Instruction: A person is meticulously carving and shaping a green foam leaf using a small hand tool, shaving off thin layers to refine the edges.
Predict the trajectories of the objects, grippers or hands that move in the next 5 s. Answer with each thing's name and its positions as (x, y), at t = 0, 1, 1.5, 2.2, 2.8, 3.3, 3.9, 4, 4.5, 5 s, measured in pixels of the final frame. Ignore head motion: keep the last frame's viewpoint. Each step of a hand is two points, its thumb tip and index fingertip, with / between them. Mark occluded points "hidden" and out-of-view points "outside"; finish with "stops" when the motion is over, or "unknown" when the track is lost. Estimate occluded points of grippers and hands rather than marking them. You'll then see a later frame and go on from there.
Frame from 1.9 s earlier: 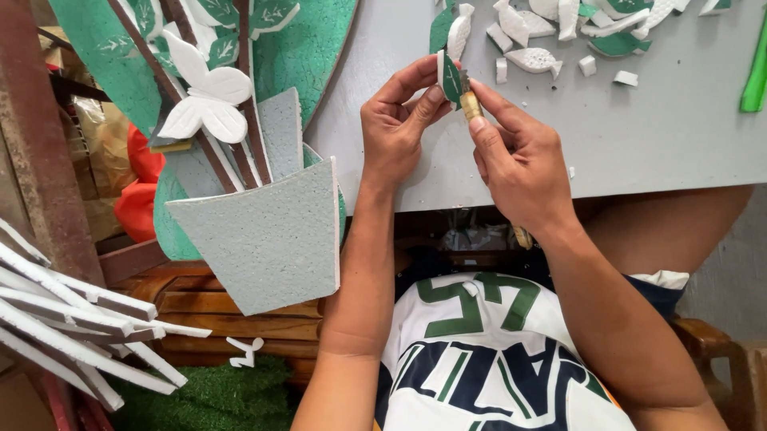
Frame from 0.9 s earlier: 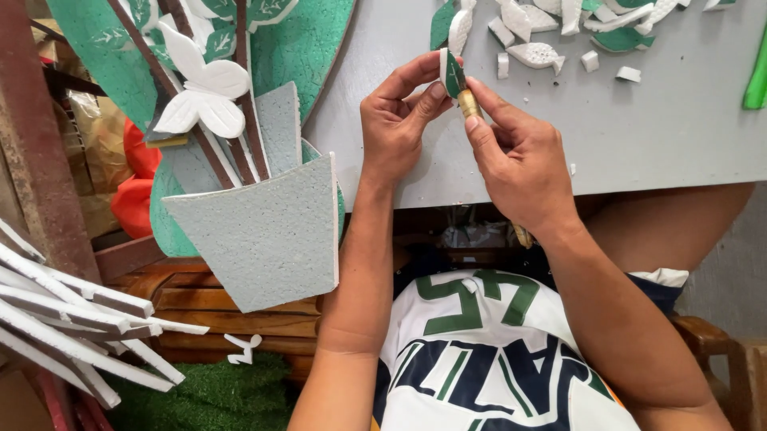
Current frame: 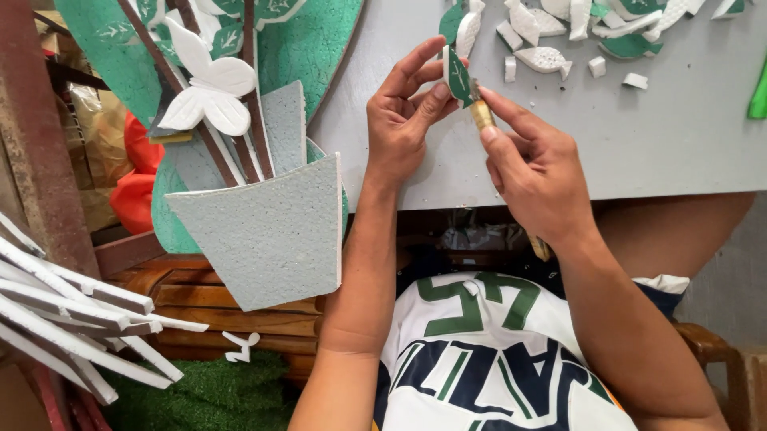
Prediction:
wooden-handled carving knife: (503, 162) (497, 157) (497, 158) (502, 165) (510, 166) (507, 163) (513, 167) (514, 166) (511, 165) (529, 175)
green foam leaf with carved veins: (457, 75) (455, 78) (455, 79) (459, 82) (460, 83) (460, 82) (460, 84) (459, 84) (460, 83) (467, 89)
left hand: (449, 88)/(438, 42) (450, 92)/(450, 52) (449, 93)/(448, 54) (452, 95)/(453, 57) (453, 96)/(454, 58) (454, 96)/(454, 59) (451, 96)/(454, 60) (452, 97)/(453, 61) (453, 97)/(454, 60) (458, 101)/(462, 65)

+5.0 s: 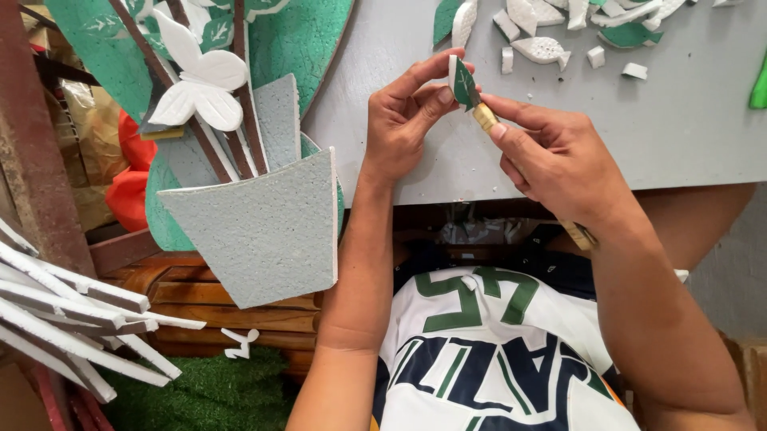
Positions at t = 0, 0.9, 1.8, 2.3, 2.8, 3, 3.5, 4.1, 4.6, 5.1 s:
wooden-handled carving knife: (526, 169) (518, 164) (505, 160) (501, 159) (501, 159) (502, 158) (504, 161) (509, 166) (514, 175) (516, 179)
left hand: (454, 93)/(458, 57) (453, 93)/(456, 54) (440, 86)/(450, 45) (440, 87)/(453, 48) (440, 89)/(453, 50) (439, 87)/(453, 51) (442, 89)/(453, 53) (445, 91)/(456, 58) stops
right hand: (496, 129)/(471, 94) (494, 128)/(476, 94) (479, 143)/(470, 103) (473, 139)/(465, 96) (472, 138)/(464, 96) (475, 136)/(467, 93) (476, 143)/(466, 97) (483, 148)/(465, 100) stops

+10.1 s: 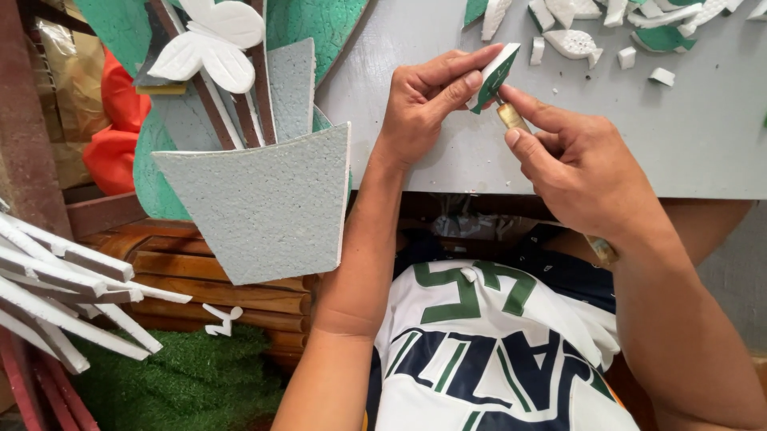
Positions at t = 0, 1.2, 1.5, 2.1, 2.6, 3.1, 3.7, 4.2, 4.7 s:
wooden-handled carving knife: (550, 174) (574, 158) (564, 157) (572, 149) (730, 101) (542, 9) outside outside outside
green foam leaf with carved veins: (495, 77) (479, 61) (477, 54) (559, 92) (742, 22) outside outside stops
green foam leaf with carved veins: hidden outside outside outside outside outside outside outside (368, 0)
left hand: (481, 78)/(496, 49) (463, 57)/(488, 44) (479, 63)/(487, 34) (568, 95)/(569, 67) (491, 35)/outside (525, 59)/(521, 20) (537, 42)/(538, 6) (427, 38)/(432, 51) outside
right hand: (514, 135)/(500, 88) (551, 118)/(542, 82) (544, 129)/(549, 82) (548, 115)/(548, 109) (719, 50)/(720, 60) outside (670, 3)/outside outside outside

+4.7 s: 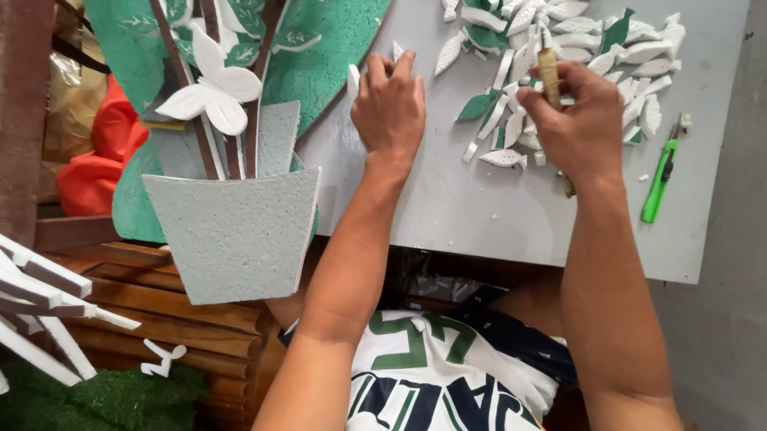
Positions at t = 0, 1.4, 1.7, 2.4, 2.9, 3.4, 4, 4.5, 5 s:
wooden-handled carving knife: (554, 102) (536, 107) (521, 135) (529, 158) (475, 208) (490, 213) (461, 208) stops
green foam leaf with carved veins: (398, 53) (399, 84) (391, 83) stops
plain green foam leaf: hidden (502, 72) (480, 104) (439, 118) (440, 123) (433, 130) (438, 136) stops
left hand: (418, 82)/(411, 58) (393, 88)/(386, 68) (444, 103)/(443, 80) (428, 124)/(430, 115) (427, 131)/(436, 107) (421, 142)/(438, 100) (425, 144)/(447, 115) stops
right hand: (518, 91)/(529, 77) (501, 92)/(509, 63) (483, 129)/(505, 91) (530, 111)/(516, 102) (470, 175)/(466, 141) (476, 189)/(480, 156) (449, 179)/(450, 139) (445, 174)/(449, 134) (446, 173)/(449, 134)

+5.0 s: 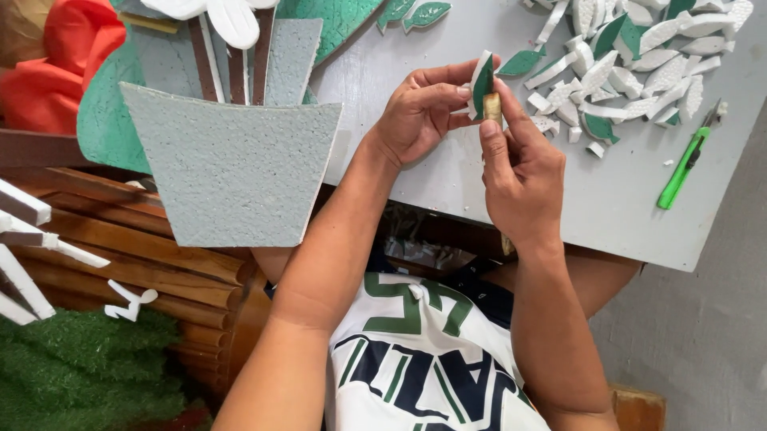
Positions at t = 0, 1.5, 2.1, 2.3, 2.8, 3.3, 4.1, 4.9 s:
wooden-handled carving knife: (499, 162) (500, 184) (517, 166) (510, 163) (509, 161) (507, 166) (524, 190) (520, 158)
right hand: (488, 125)/(497, 81) (488, 150)/(491, 108) (509, 129)/(514, 82) (502, 124)/(503, 81) (501, 121)/(502, 78) (493, 128)/(498, 83) (510, 153)/(514, 106) (508, 114)/(505, 81)

